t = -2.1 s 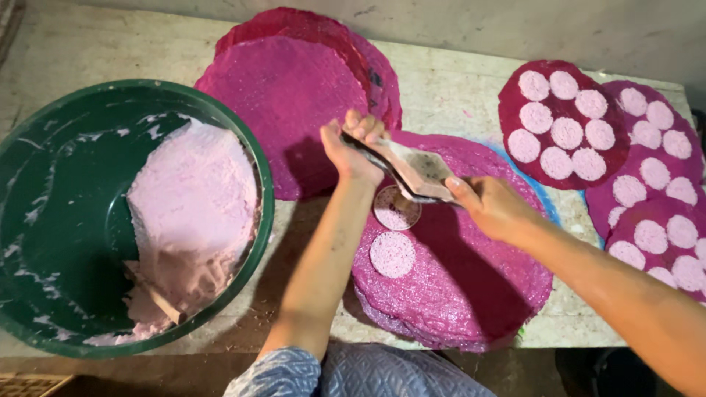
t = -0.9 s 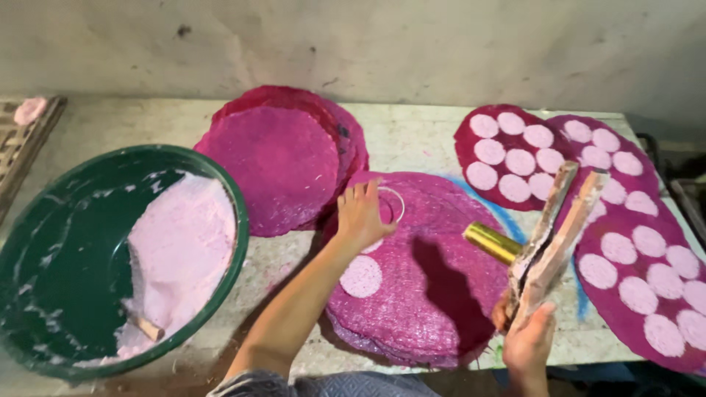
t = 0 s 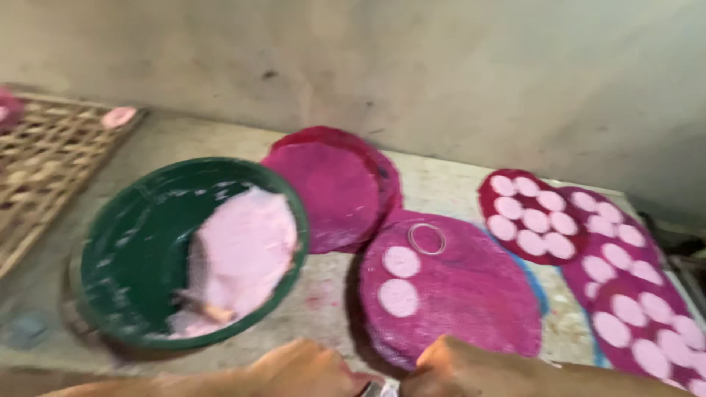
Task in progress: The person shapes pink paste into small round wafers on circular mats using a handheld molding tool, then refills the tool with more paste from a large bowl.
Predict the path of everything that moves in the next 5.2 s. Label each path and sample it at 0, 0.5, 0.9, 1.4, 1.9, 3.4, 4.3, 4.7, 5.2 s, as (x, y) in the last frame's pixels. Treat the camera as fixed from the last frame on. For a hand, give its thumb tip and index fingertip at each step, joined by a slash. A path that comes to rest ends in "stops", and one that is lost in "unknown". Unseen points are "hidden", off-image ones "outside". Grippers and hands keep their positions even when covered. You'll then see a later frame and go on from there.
wooden molding press with brass nozzle: (381, 389) (132, 307) (129, 277) (129, 276) (100, 226) (161, 258) (146, 247) (144, 242) (131, 218)
wooden-handled paste spatula: (205, 307) hidden hidden hidden (195, 304) (225, 263) (176, 270) (165, 250) (195, 249)
left hand: outside/(346, 392) (109, 332)/(151, 330) (147, 319)/(175, 303) (150, 317)/(176, 299) (122, 238)/(116, 214) (166, 275)/(174, 231) (160, 261)/(162, 239) (156, 259)/(161, 230) (144, 233)/(133, 197)
right hand: outside (269, 277)/(269, 262) (179, 278)/(126, 271) (177, 280)/(115, 265) (199, 317)/(199, 290) (216, 269)/(220, 256) (164, 282)/(166, 259) (140, 266)/(144, 249) (167, 267)/(172, 250)

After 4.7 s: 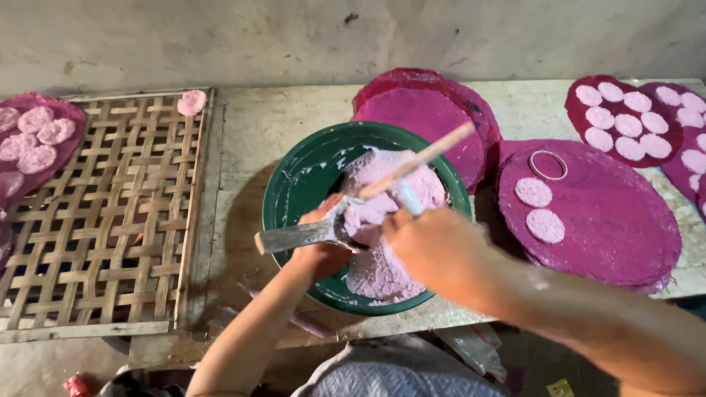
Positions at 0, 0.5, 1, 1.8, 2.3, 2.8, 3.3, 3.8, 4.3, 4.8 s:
wooden molding press with brass nozzle: (347, 221) (321, 200) (328, 194) (522, 244) (624, 260) outside outside outside outside (654, 222)
small white ring mold: (548, 165) (548, 165) (548, 165) (548, 165) (548, 165) (548, 165) (548, 165) (548, 165) (565, 214) (575, 216)
wooden-handled paste spatula: (381, 224) (377, 219) (373, 222) hidden hidden (433, 255) stops
stack of round magenta mats: (588, 215) (588, 215) (588, 215) (588, 215) (588, 215) (588, 221) (592, 224) (624, 208) (639, 194) (639, 194)
left hand: (366, 235)/(358, 206) (336, 212)/(319, 179) (340, 202)/(321, 165) (466, 261)/(478, 252) (609, 266)/(611, 251) (546, 155)/(535, 157) (531, 232)/(533, 230) (569, 243)/(536, 227) (572, 231)/(568, 181) (602, 143)/(627, 140)
right hand: (412, 241)/(401, 224) (390, 239)/(383, 223) (390, 241)/(385, 221) (645, 227)/(637, 174) (671, 273)/(690, 218) outside/(682, 260) outside outside outside outside/(650, 270)

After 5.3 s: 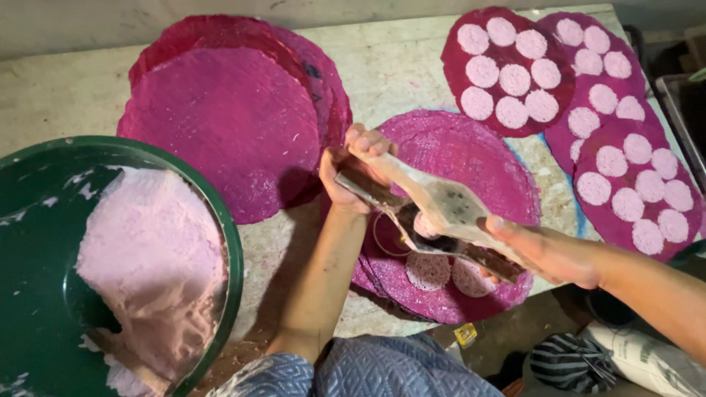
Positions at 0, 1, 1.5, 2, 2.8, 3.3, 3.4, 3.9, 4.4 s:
wooden molding press with brass nozzle: (436, 212) (407, 202) (420, 202) (438, 201) (534, 211) (452, 192) (443, 179) (429, 173) (413, 166)
small white ring mold: (394, 233) (394, 233) (394, 233) (394, 233) (414, 196) stops
left hand: (328, 155)/(349, 144) (314, 135)/(332, 137) (333, 136)/(350, 137) (356, 149)/(380, 142) (415, 208)/(407, 149) (355, 109)/(388, 115) (340, 105)/(366, 118) (334, 119)/(354, 129) (321, 100)/(345, 114)
right hand: (490, 222)/(476, 233) (450, 218)/(457, 252) (467, 212)/(473, 253) (489, 232)/(467, 253) (583, 257)/(511, 245) (491, 198)/(481, 238) (481, 180)/(486, 227) (461, 174)/(479, 212) (447, 172)/(452, 203)

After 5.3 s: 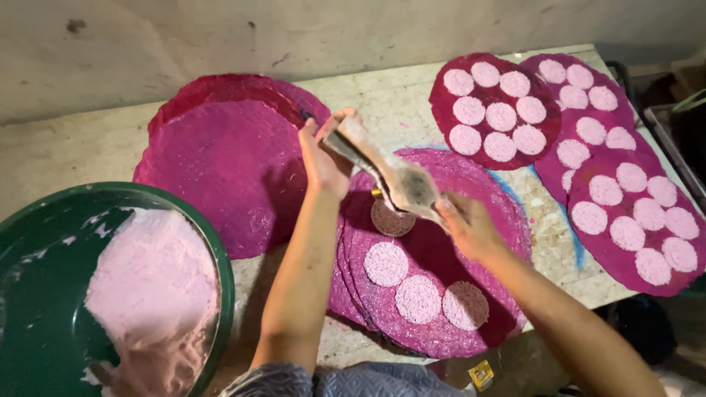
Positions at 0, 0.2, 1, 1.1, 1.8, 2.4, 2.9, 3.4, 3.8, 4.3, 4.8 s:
wooden molding press with brass nozzle: (403, 184) (441, 181) (566, 268) (512, 289) outside outside outside outside outside (14, 349) outside
wooden-handled paste spatula: (105, 380) (105, 380) (105, 380) (105, 380) (105, 380) (105, 380) (64, 314) (93, 377) outside outside outside
left hand: (318, 124)/(349, 126) (375, 175)/(342, 153) (496, 280)/(532, 216) (478, 336)/(523, 305) outside outside outside outside outside (10, 377)/(8, 320) outside
right hand: (442, 201)/(434, 213) (481, 213)/(457, 229) (558, 340)/(536, 321) (524, 362)/(528, 330) outside (40, 365)/(44, 328) (96, 330)/(101, 323) (119, 388)/(132, 379) outside outside outside

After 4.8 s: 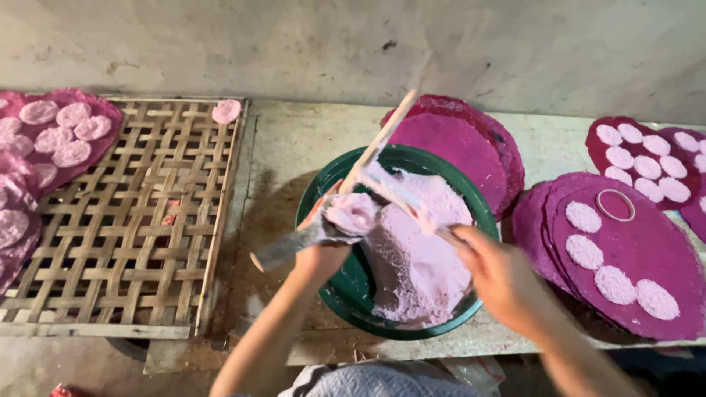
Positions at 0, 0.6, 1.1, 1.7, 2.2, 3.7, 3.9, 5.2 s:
wooden molding press with brass nozzle: (342, 212) (357, 200) (380, 230) (367, 223) (368, 235) (332, 214) (344, 193) (520, 282)
wooden-handled paste spatula: (417, 215) (399, 237) (407, 239) (392, 215) (387, 251) (400, 217) (376, 254) (381, 303)
left hand: (365, 223)/(347, 190) (366, 211)/(356, 164) (386, 246)/(393, 220) (380, 245)/(380, 235) (375, 250)/(374, 222) (346, 215)/(340, 192) (358, 204)/(349, 165) (472, 323)/(488, 304)
right hand: (458, 257)/(450, 232) (419, 267)/(415, 245) (439, 261)/(430, 254) (439, 239)/(426, 217) (424, 262)/(413, 249) (444, 257)/(433, 238) (407, 283)/(400, 274) (603, 286)/(565, 229)

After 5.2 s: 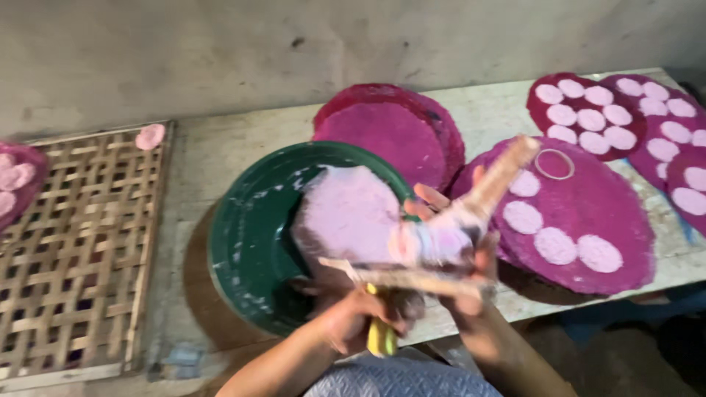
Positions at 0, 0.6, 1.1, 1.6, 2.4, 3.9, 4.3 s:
wooden molding press with brass nozzle: (425, 259) (616, 282) (661, 222) outside (682, 215) (555, 191) (560, 178)
small white ring mold: (554, 164) (554, 164) (554, 164) (554, 164) (534, 213) stops
stack of round magenta mats: (557, 215) (557, 215) (571, 225) (571, 239) (555, 222) stops
left hand: (388, 309)/(406, 286) (617, 292)/(612, 278) (552, 180)/(551, 163) (497, 218)/(483, 197) (516, 209)/(511, 200) (471, 157)/(484, 155) (481, 139)/(497, 141)
right hand: (489, 249)/(461, 197) (667, 297)/(689, 242) (688, 289)/(644, 260) (700, 288)/(680, 254) (669, 267)/(649, 239) (598, 195)/(608, 241) (598, 190)/(608, 222)

